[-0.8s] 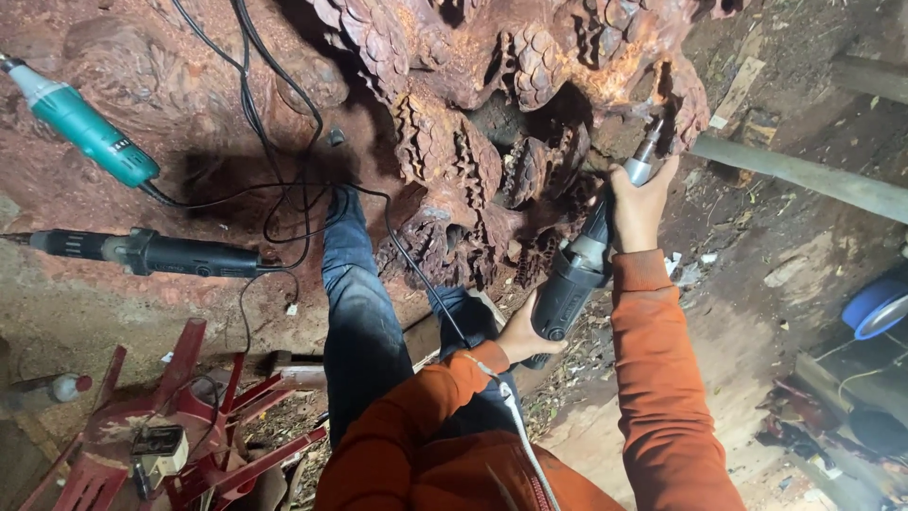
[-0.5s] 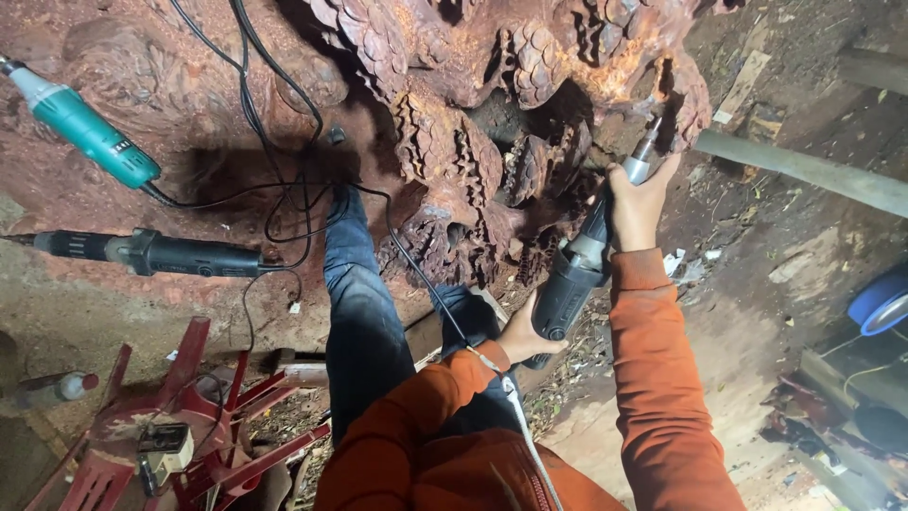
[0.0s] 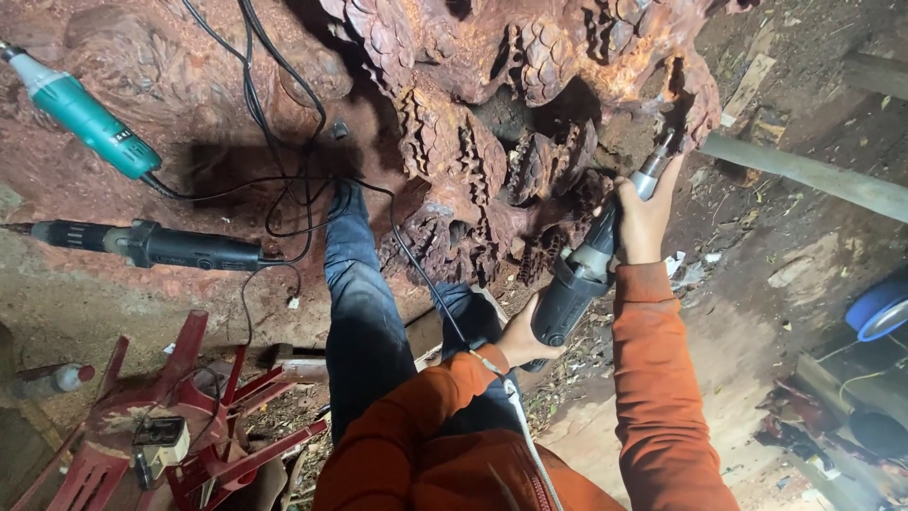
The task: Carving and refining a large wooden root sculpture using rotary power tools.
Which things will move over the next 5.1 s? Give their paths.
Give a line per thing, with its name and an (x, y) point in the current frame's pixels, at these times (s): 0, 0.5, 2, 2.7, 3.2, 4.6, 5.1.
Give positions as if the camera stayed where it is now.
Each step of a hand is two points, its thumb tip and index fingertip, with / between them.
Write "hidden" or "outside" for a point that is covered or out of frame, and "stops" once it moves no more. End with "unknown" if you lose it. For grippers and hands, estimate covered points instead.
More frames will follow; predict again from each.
large black and silver die grinder: (589, 264) (586, 260) (571, 239) (577, 254) (578, 260) (584, 274) (582, 275)
left hand: (570, 348)/(558, 282) (564, 349)/(552, 283) (545, 335)/(527, 264) (549, 346)/(536, 279) (548, 350)/(533, 286) (554, 354)/(545, 293) (558, 354)/(547, 292)
right hand: (618, 177)/(683, 149) (619, 166)/(686, 154) (623, 146)/(635, 151) (626, 168)/(644, 157) (621, 179)/(653, 162) (623, 191)/(672, 168) (620, 193)/(663, 170)

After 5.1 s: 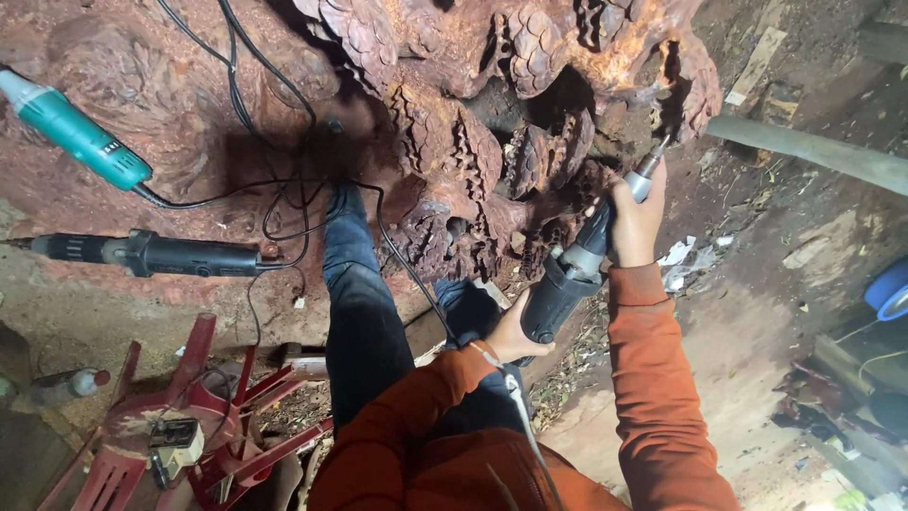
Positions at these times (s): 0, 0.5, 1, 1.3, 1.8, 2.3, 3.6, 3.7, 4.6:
large black and silver die grinder: (580, 264) (583, 263) (583, 268) (582, 265) (581, 252) (541, 283) (534, 219) stops
left hand: (558, 346)/(546, 283) (559, 348)/(548, 287) (561, 349)/(550, 287) (560, 347)/(547, 286) (563, 338)/(547, 275) (485, 382)/(479, 315) (507, 331)/(484, 266) (510, 335)/(487, 269) (493, 327)/(472, 257)
right hand: (616, 177)/(661, 151) (621, 185)/(656, 154) (617, 188)/(651, 160) (617, 180)/(647, 153) (617, 167)/(641, 148) (585, 212)/(583, 208) (580, 118)/(605, 100) (574, 121)/(595, 104) (586, 119)/(605, 102)

